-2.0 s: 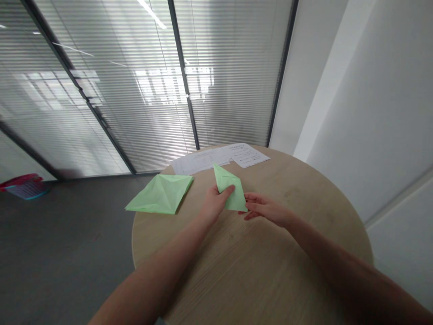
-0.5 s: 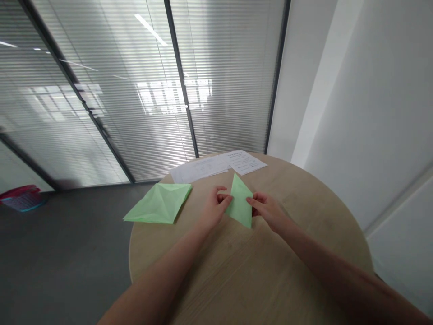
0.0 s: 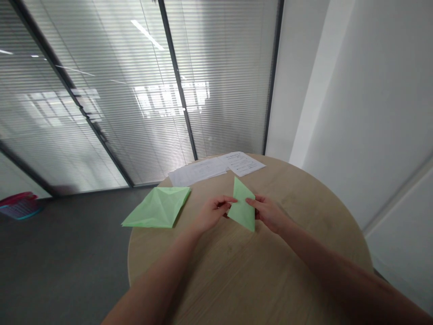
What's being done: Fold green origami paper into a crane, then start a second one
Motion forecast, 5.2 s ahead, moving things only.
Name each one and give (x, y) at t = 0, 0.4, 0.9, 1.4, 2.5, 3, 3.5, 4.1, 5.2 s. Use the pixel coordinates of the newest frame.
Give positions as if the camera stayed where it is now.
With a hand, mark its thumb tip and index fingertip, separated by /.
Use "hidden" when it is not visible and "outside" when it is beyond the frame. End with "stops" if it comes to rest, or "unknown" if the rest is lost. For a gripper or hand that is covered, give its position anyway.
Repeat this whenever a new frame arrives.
small folded green origami paper: (242, 204) (243, 204) (241, 204) (242, 204) (245, 199) (248, 197) (247, 197) (253, 194) (256, 187)
left hand: (232, 204)/(237, 204) (234, 207)/(237, 209) (233, 202)/(234, 204) (234, 203)/(234, 201) (245, 210)/(245, 215) (246, 207)/(246, 219) (245, 206)/(244, 218) (250, 220)/(246, 229) (247, 211)/(244, 217)
right hand: (245, 200)/(240, 201) (244, 201)/(240, 202) (241, 203)/(237, 203) (239, 206)/(240, 209) (242, 203)/(245, 208) (246, 197)/(249, 203) (243, 199)/(248, 207) (251, 193)/(256, 201) (249, 194)/(251, 203)

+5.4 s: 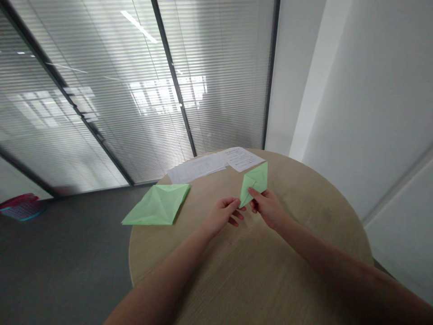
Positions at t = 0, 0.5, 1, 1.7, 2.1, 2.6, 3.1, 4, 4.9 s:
small folded green origami paper: (254, 183) (254, 184) (255, 183) (255, 183) (249, 184) (251, 184) (252, 182) (235, 192) (237, 201)
left hand: (243, 201)/(244, 208) (242, 204)/(238, 203) (245, 211)/(241, 204) (244, 207)/(238, 202) (238, 200)/(232, 196) (237, 200)/(236, 199) (239, 202)/(236, 197) (235, 198)/(233, 199) (233, 198)/(233, 189)
right hand: (248, 190)/(250, 199) (250, 188)/(249, 194) (250, 189)/(248, 195) (248, 190)/(246, 196) (237, 209)/(234, 203) (237, 206)/(235, 205) (238, 203)/(235, 205) (238, 201)/(236, 204) (242, 200)/(239, 191)

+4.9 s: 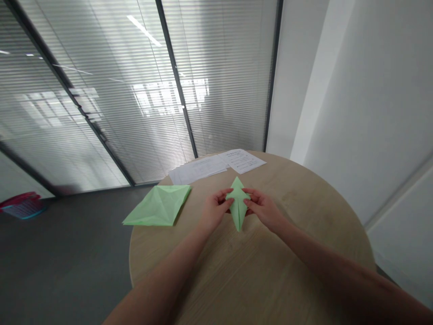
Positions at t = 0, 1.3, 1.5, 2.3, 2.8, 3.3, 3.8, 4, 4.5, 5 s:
left hand: (234, 200)/(234, 191) (238, 202)/(238, 205) (237, 199)/(237, 207) (237, 202)/(238, 208) (239, 204)/(239, 207) (239, 206)/(240, 208) (236, 199)/(235, 206) (234, 198)/(233, 204) (229, 194)/(231, 199) (229, 197)/(232, 193)
right hand: (243, 201)/(240, 192) (242, 201)/(237, 203) (243, 199)/(239, 204) (241, 201)/(239, 208) (242, 201)/(242, 210) (242, 204)/(241, 209) (246, 198)/(244, 202) (247, 195)/(243, 201) stops

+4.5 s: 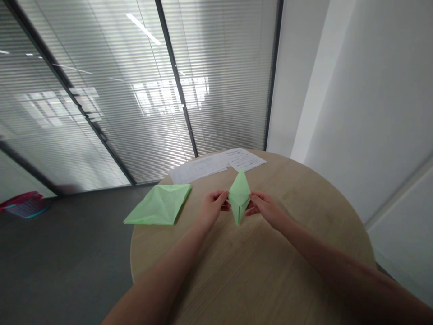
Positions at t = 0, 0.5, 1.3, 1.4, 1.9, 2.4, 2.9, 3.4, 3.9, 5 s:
left hand: (229, 193)/(231, 198) (229, 196)/(232, 192) (231, 195)/(232, 196) (230, 194)/(231, 197) (227, 195)/(233, 194) (229, 199)/(236, 193) (231, 200)/(229, 198) (225, 207)/(231, 188) (226, 205)/(230, 187) (234, 212)/(234, 185)
right hand: (246, 195)/(242, 201) (247, 194)/(242, 197) (247, 193)/(239, 197) (245, 196)/(238, 198) (244, 199)/(237, 196) (239, 206)/(238, 191) (241, 203)/(239, 186) (245, 200)/(240, 187) (244, 203)/(238, 187) (248, 200)/(245, 191)

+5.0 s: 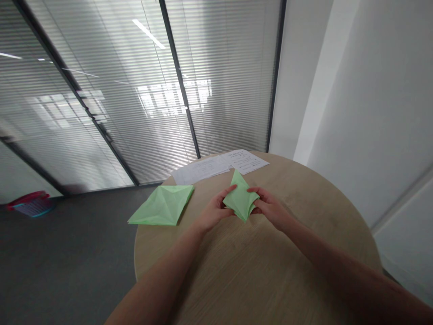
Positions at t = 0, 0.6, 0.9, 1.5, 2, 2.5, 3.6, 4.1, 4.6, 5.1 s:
left hand: (237, 213)/(236, 187) (234, 205)/(239, 193) (230, 201)/(234, 190) (227, 199)/(230, 194) (228, 195)/(231, 194) (228, 195)/(229, 197) (230, 195)/(235, 187) (232, 194)/(234, 194) (232, 196)/(229, 187) (235, 196)/(234, 187)
right hand: (251, 201)/(248, 193) (250, 200)/(249, 189) (247, 206)/(243, 189) (251, 198)/(241, 196) (245, 204)/(245, 181) (249, 196)/(242, 193) (247, 198)/(240, 196) (249, 197)/(242, 197) (248, 198)/(243, 187) (247, 199)/(244, 184)

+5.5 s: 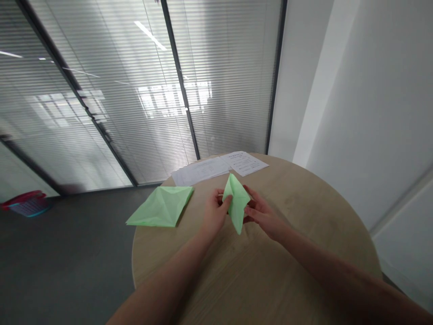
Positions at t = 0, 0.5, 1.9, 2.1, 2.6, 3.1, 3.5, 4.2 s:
small folded green origami paper: (236, 201) (236, 198) (238, 213) (237, 213) (237, 212) (238, 216) (237, 208) (237, 201)
left hand: (231, 196)/(230, 195) (232, 196)/(224, 198) (226, 200)/(230, 199) (221, 199)/(227, 199) (226, 203)/(232, 199) (230, 207)/(234, 207) (224, 197)/(224, 180) (228, 194)/(232, 193)
right hand: (245, 208)/(243, 187) (238, 214)/(245, 191) (244, 220)/(237, 196) (244, 220)/(237, 196) (246, 219)/(236, 196) (243, 221)/(234, 200) (244, 215)/(241, 191) (243, 210)/(242, 188)

